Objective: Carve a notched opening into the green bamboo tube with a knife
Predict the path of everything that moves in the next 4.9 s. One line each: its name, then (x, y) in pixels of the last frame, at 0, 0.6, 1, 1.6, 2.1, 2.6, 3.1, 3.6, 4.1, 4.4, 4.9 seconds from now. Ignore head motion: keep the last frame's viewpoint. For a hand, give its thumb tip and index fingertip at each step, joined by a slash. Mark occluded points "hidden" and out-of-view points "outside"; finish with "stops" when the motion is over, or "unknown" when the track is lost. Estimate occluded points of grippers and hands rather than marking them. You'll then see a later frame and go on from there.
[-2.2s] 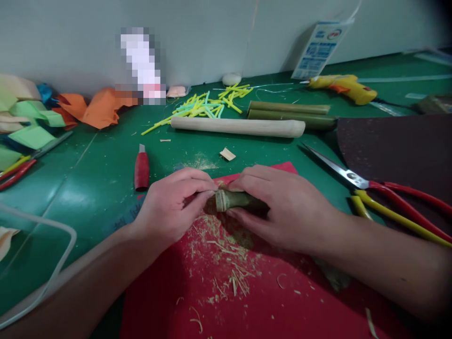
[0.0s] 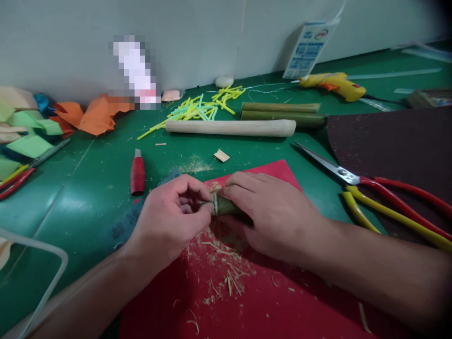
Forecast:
green bamboo tube with carved end: (227, 206) (229, 205) (228, 205) (228, 206) (228, 207) (239, 204) (228, 198) (229, 199) (230, 200) (230, 199) (228, 196)
small folded blue sandpaper piece: (201, 202) hidden hidden (209, 197) (209, 200) (208, 208) (199, 198) (203, 203) (197, 199) (197, 201) (208, 201)
left hand: (213, 206)/(210, 200) (213, 198)/(214, 191) (215, 198)/(209, 200) (213, 199)/(203, 193) (207, 207)/(204, 207) (199, 209)/(214, 195) (205, 199)/(209, 195) (212, 205)/(210, 200) (210, 200)/(209, 196) (209, 204)/(208, 198) (207, 204)/(210, 194)
right hand: (226, 211)/(226, 206) (226, 211)/(226, 204) (225, 211)/(226, 204) (226, 213)/(227, 205) (223, 217)/(224, 204) (236, 205)/(225, 206) (225, 206)/(228, 198) (225, 205)/(233, 202) (224, 204)/(233, 202) (225, 205)/(236, 203) (226, 202)/(230, 199)

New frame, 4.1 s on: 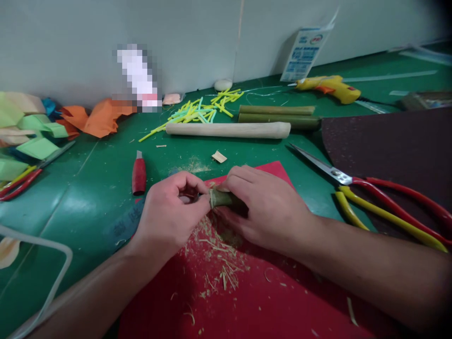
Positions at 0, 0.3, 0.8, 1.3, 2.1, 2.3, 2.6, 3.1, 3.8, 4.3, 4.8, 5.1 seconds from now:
green bamboo tube with carved end: (226, 199) (227, 198) (224, 195) (225, 192) (228, 199) (227, 198) (224, 198) (222, 193) (221, 193) (218, 208) (225, 199) (225, 204)
small folded blue sandpaper piece: (194, 198) (195, 200) (205, 200) (207, 206) (206, 222) (206, 219) (205, 216) (205, 211) (205, 205) (192, 185) (204, 200) (200, 200)
left hand: (207, 199)/(206, 195) (207, 202)/(205, 197) (204, 202)/(207, 193) (206, 205)/(211, 205) (213, 214)/(219, 215) (211, 212)/(217, 213) (210, 209)/(216, 210) (208, 207)/(212, 208) (206, 202)/(212, 201) (198, 181)/(197, 177) (207, 203)/(211, 189) (202, 203)/(208, 191)
right hand: (220, 202)/(230, 201) (222, 203)/(232, 202) (222, 201)/(226, 198) (224, 204)/(225, 195) (226, 209)/(234, 206) (228, 207)/(235, 205) (225, 210)/(228, 204) (226, 206)/(228, 205) (227, 203)/(225, 200) (218, 223)/(219, 214) (228, 206)/(226, 202) (227, 211)/(222, 203)

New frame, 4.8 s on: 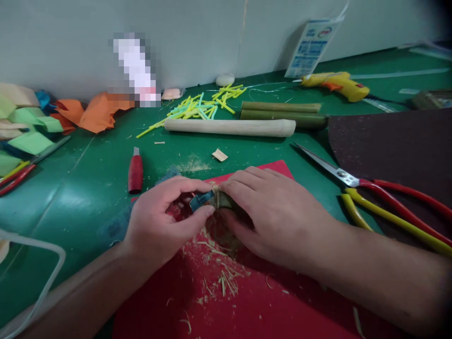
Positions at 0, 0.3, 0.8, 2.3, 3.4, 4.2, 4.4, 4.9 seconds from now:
green bamboo tube with carved end: (225, 200) (225, 205) (226, 206) (229, 213) (230, 206) stops
small folded blue sandpaper piece: (202, 201) (198, 201) (211, 206) hidden (210, 205) (213, 208) (214, 209) (218, 212)
left hand: (205, 204)/(210, 189) (201, 204)/(206, 191) (205, 209)/(210, 206) (207, 217)/(214, 222) (209, 208)/(210, 209) (205, 207)/(211, 207) (207, 214)/(213, 213) (208, 213)/(214, 216)
right hand: (227, 208)/(226, 203) (226, 213)/(222, 204) (224, 217)/(220, 205) (224, 224)/(226, 219) (224, 216)/(218, 204) stops

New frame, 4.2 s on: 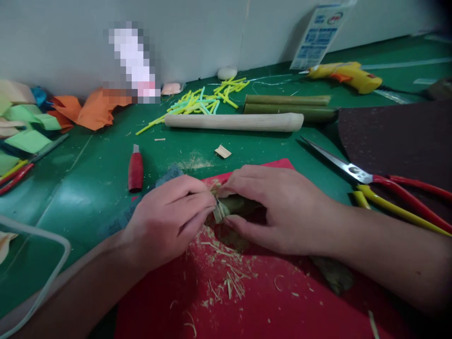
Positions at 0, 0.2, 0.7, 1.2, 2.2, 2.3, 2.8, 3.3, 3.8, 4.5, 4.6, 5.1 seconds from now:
small folded blue sandpaper piece: (216, 208) (217, 208) (222, 211) (219, 210) (222, 217) (218, 206) (216, 207) (222, 215) (212, 197) hidden hidden hidden
left hand: (208, 206)/(215, 206) (210, 213)/(217, 213) (211, 213)/(217, 216) (211, 212)/(215, 215) (212, 213)/(219, 218) (211, 212)/(218, 215) (211, 209)/(218, 212) (215, 219)/(223, 222) (205, 197)/(212, 199) (208, 202)/(214, 204) (210, 206)/(216, 206) (212, 216)/(215, 221)

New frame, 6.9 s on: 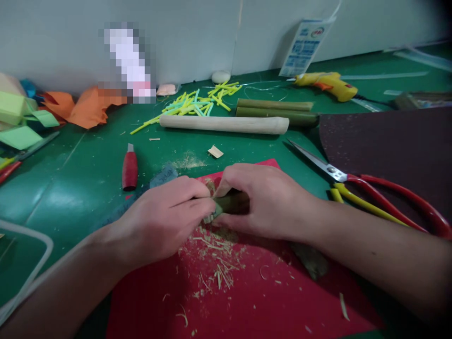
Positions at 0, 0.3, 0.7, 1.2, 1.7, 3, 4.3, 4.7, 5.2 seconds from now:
green bamboo tube with carved end: (227, 204) (228, 205) (227, 202) (229, 204) (229, 203) (229, 204) (217, 202) (221, 203) (225, 206)
left hand: (205, 209)/(206, 221) (204, 206)/(203, 220) (203, 207)/(205, 218) (205, 208)/(205, 219) (206, 211)/(205, 223) (204, 208)/(210, 216) (198, 194)/(205, 195) (198, 199)/(207, 201) (201, 209)/(208, 213)
right hand: (218, 216)/(226, 201) (218, 216)/(226, 201) (218, 216)/(224, 200) (218, 217)/(224, 202) (219, 213)/(224, 202) (219, 216)/(224, 201) (219, 208)/(213, 197) (218, 212)/(216, 200) (223, 219)/(219, 203)

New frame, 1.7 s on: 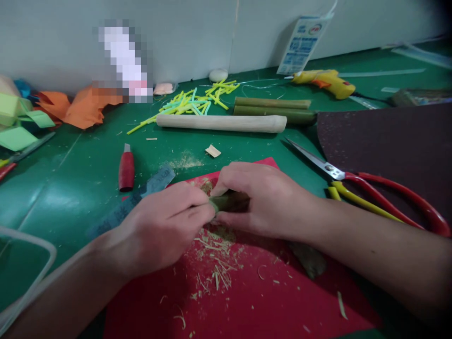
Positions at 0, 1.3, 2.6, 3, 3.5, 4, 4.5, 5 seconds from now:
green bamboo tube with carved end: (226, 202) (227, 204) (215, 201) (218, 203) (223, 206) (222, 207) (222, 206) (220, 204)
left hand: (202, 211)/(202, 223) (201, 208)/(207, 216) (195, 194)/(202, 194) (195, 199)/(204, 200) (198, 209)/(205, 213) stops
right hand: (216, 213)/(221, 201) (216, 215)/(221, 201) (217, 208)/(210, 196) (216, 212)/(213, 199) (220, 218)/(216, 203) stops

